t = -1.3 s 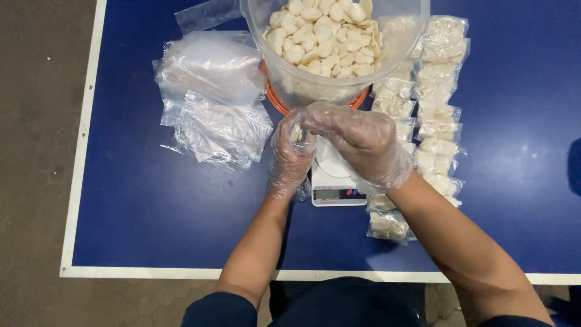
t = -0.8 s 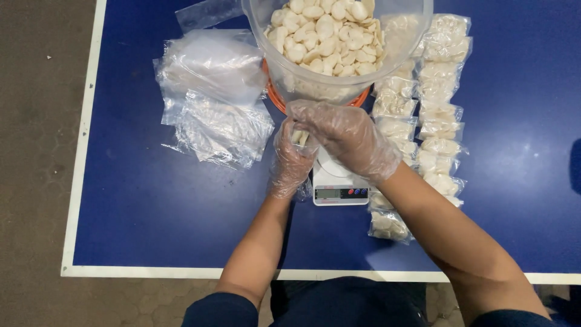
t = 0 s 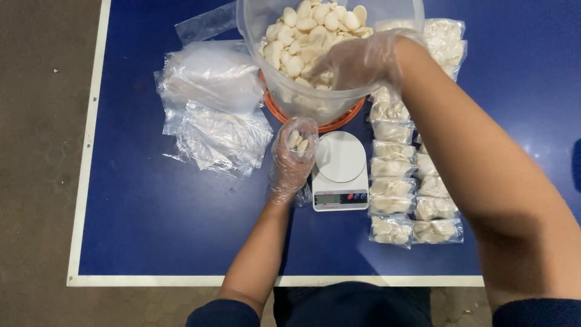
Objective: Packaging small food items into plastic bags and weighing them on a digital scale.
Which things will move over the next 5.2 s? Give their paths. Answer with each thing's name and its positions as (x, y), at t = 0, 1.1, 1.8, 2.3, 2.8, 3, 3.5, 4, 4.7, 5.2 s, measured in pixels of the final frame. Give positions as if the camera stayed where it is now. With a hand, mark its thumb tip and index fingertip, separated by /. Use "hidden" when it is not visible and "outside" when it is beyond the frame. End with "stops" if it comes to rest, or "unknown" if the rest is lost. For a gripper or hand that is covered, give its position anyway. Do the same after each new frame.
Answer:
pale round cracker pieces: hidden (315, 15) (312, 138) (308, 140) hidden hidden hidden hidden hidden hidden
pale round cracker pieces: hidden hidden hidden hidden hidden hidden hidden (309, 24) (314, 129) hidden
left hand: (308, 137)/(297, 121) (311, 138)/(304, 121) (315, 140)/(302, 122) (318, 143)/(299, 122) (314, 141)/(302, 123) (315, 140)/(302, 123) (313, 139)/(300, 122) (313, 139)/(304, 123) (317, 139)/(306, 123) (317, 141)/(300, 122)
right hand: (336, 79)/(312, 74) (318, 10)/(327, 15) (316, 139)/(303, 129) (311, 142)/(293, 124) (335, 40)/(331, 24) (349, 79)/(316, 48) (340, 80)/(325, 84) (310, 34)/(308, 10) (330, 132)/(320, 120) (319, 139)/(297, 125)

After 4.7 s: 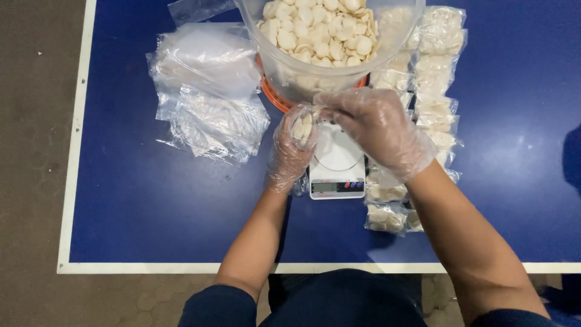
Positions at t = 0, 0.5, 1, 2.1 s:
right hand: (330, 115)/(321, 103) (319, 122)/(297, 107) (331, 51)/(321, 44) (335, 72)/(323, 69)

